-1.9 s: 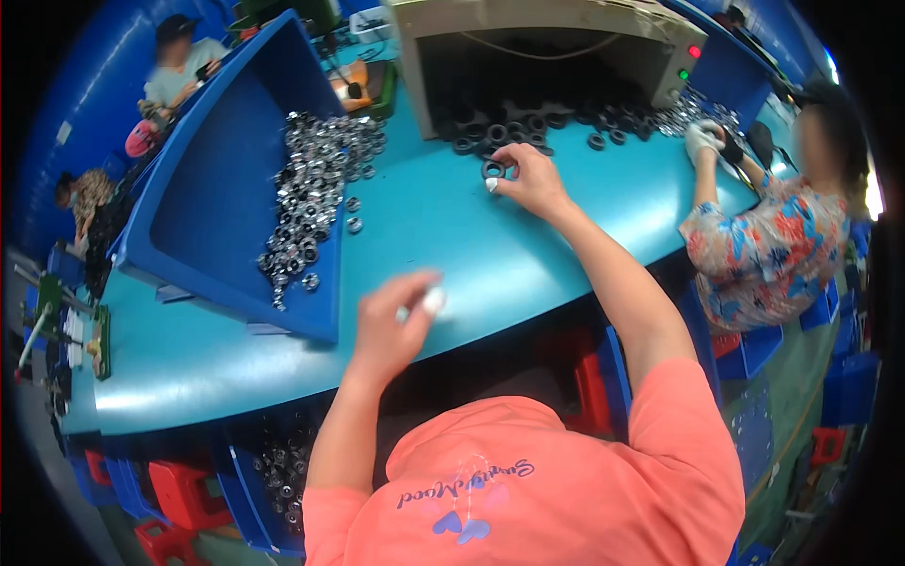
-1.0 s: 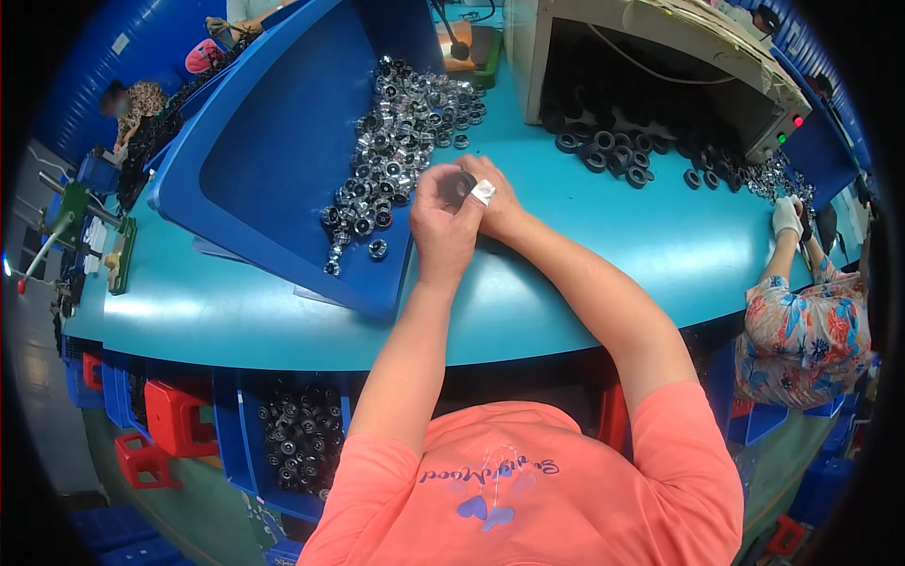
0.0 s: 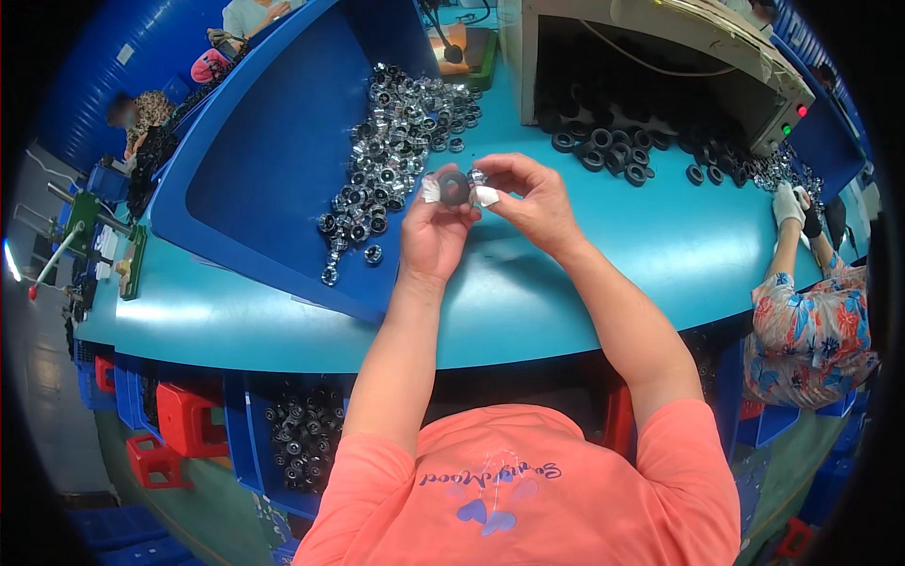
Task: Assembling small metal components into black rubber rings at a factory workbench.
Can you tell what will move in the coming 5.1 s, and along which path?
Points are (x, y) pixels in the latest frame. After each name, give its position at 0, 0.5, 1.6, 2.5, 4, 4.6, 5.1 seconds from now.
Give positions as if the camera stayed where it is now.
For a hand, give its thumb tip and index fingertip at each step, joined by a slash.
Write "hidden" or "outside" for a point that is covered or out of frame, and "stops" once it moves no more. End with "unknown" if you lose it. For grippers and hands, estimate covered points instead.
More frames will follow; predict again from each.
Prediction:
black rubber ring: (452, 188) (465, 184) (454, 192) (453, 193) (456, 331) hidden hidden
small chrome hub: (477, 178) (476, 192) (455, 193) (455, 194) (463, 333) hidden hidden
black rubber ring: (635, 174) (635, 174) (635, 174) (635, 174) (635, 174) (641, 178) (497, 187)
left hand: (432, 186)/(452, 168) (460, 185)/(470, 172) (458, 186)/(459, 172) (453, 187)/(452, 171) (474, 344)/(448, 304) (351, 421)/(341, 403) (468, 182)/(500, 173)
right hand: (480, 196)/(477, 170) (482, 201)/(478, 182) (474, 203)/(464, 183) (470, 202)/(463, 182) (521, 166)/(517, 165) (635, 189)/(649, 171) (503, 209)/(511, 167)

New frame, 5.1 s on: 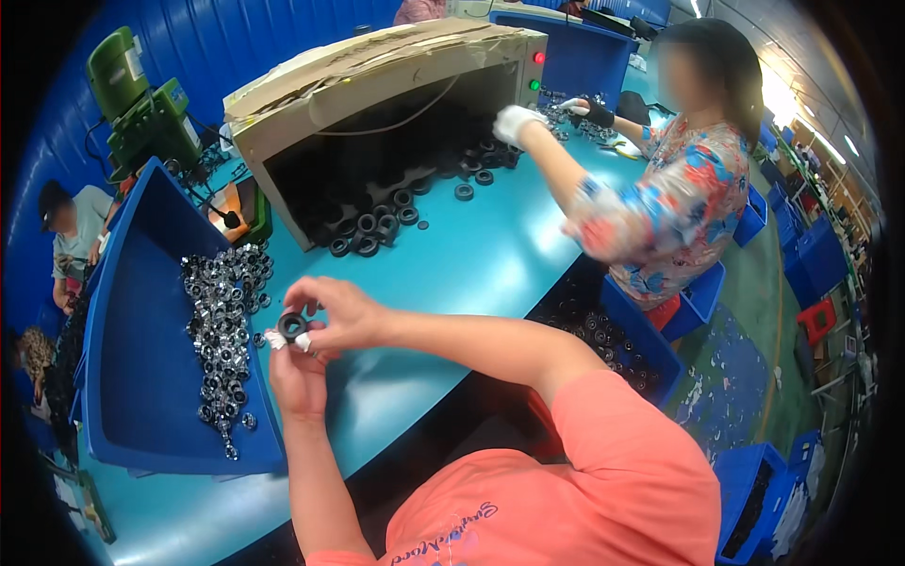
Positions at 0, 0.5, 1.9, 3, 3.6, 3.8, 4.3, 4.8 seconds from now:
black rubber ring: (293, 325) (270, 347) (280, 341) (282, 330) (285, 333) (283, 330) (282, 330) (273, 332)
small chrome hub: (259, 340) hidden (302, 308) (300, 309) (303, 319) (304, 321) (301, 315) (298, 308)
left hand: (273, 334)/(294, 311) (251, 353)/(264, 327) (261, 343)/(282, 317) (300, 328)/(279, 316) (305, 333)/(278, 317) (306, 332)/(278, 313) (302, 336)/(275, 308) (260, 339)/(265, 315)
right hand: (305, 340)/(293, 304) (285, 335)/(270, 317) (306, 314)/(296, 304) (307, 312)/(294, 301) (307, 324)/(294, 314) (308, 325)/(295, 313) (303, 325)/(291, 307) (303, 322)/(290, 301)

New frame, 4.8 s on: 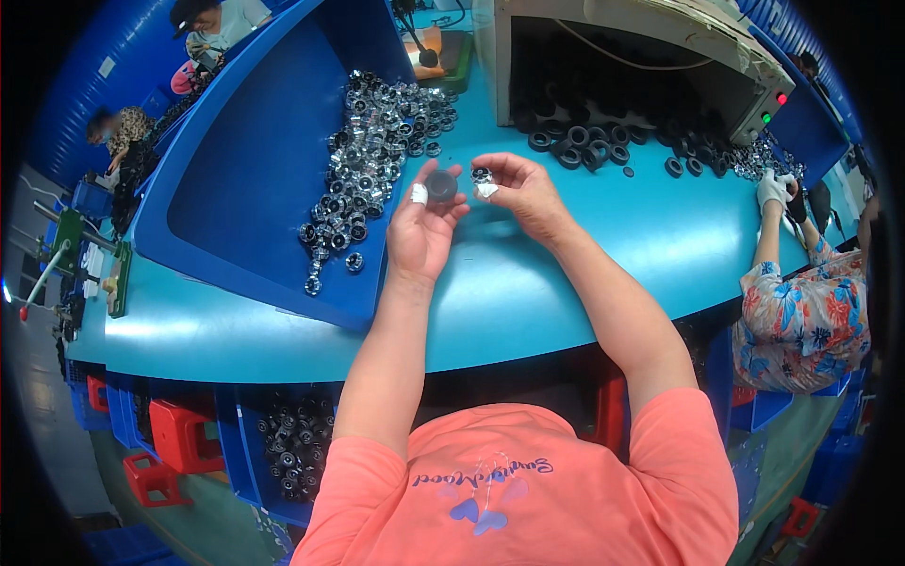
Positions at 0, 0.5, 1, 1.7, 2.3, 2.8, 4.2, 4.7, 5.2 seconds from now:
black rubber ring: (440, 185) (443, 185) (447, 186) (451, 191) (439, 196) (444, 190) (453, 192) stops
small chrome hub: (482, 177) (481, 175) (471, 186) (463, 192) (449, 199) hidden hidden hidden hidden
left hand: (418, 185)/(434, 164) (422, 188)/(432, 163) (436, 189)/(438, 166) (455, 199)/(450, 176) (441, 197)/(443, 183) (442, 190)/(446, 174) (464, 203)/(458, 174) (467, 205)/(462, 177) (458, 207)/(452, 175)
right hand: (480, 193)/(474, 165) (483, 192)/(470, 161) (469, 202)/(469, 177) (472, 204)/(468, 178) (455, 203)/(447, 193) (456, 193)/(448, 188) stops

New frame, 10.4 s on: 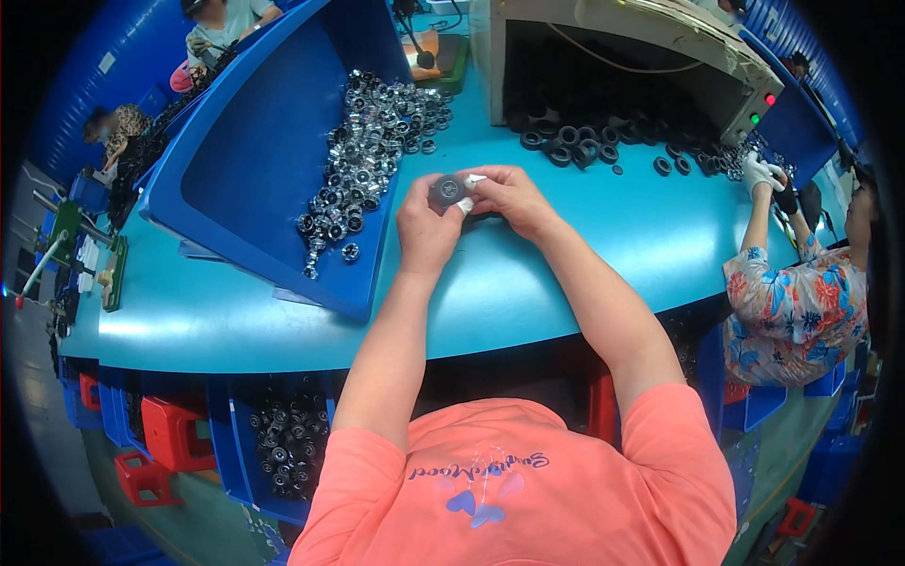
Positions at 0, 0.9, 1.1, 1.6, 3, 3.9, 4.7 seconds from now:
black rubber ring: hidden (557, 145) (549, 145) (450, 172) (420, 175) (425, 180) (433, 181)
small chrome hub: (427, 146) (427, 146) (427, 146) (427, 146) (427, 146) (465, 155) (454, 174)
left hand: (462, 207)/(448, 185) (349, 418)/(338, 398) (470, 312)/(473, 288) (457, 186)/(443, 157) (394, 170)/(437, 166) (401, 173)/(443, 170) (409, 171)/(442, 172)
right hand: (468, 184)/(455, 180) (550, 153)/(555, 135) (533, 156)/(536, 118) (460, 195)/(456, 133) (443, 160)/(436, 137) (473, 156)/(460, 153) (454, 192)/(455, 166)

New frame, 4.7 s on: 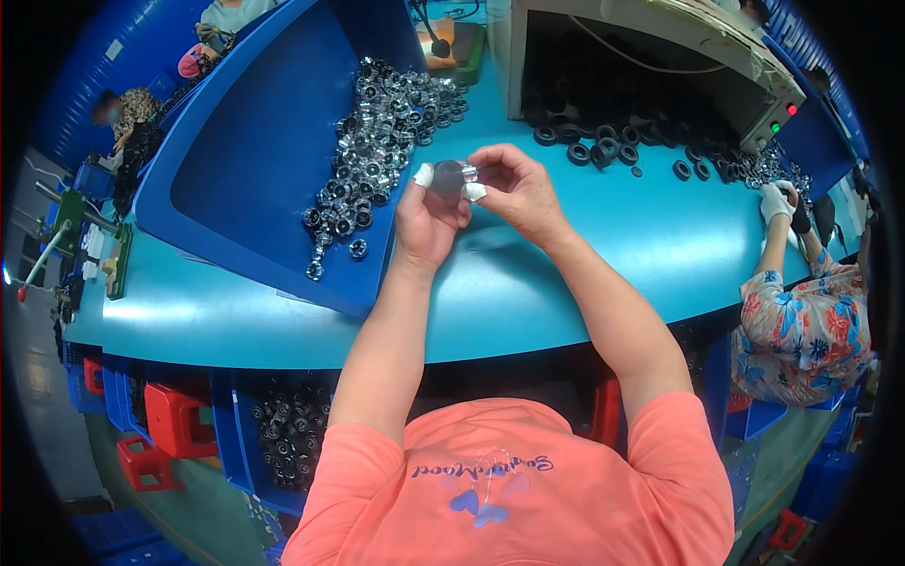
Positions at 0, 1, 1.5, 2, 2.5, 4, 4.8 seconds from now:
left hand: (421, 167)/(456, 169) (432, 168)/(467, 172) (440, 170)/(462, 159) (463, 177)/(468, 161) (443, 172)/(465, 154) (455, 177)/(455, 161) (455, 174)/(455, 155)

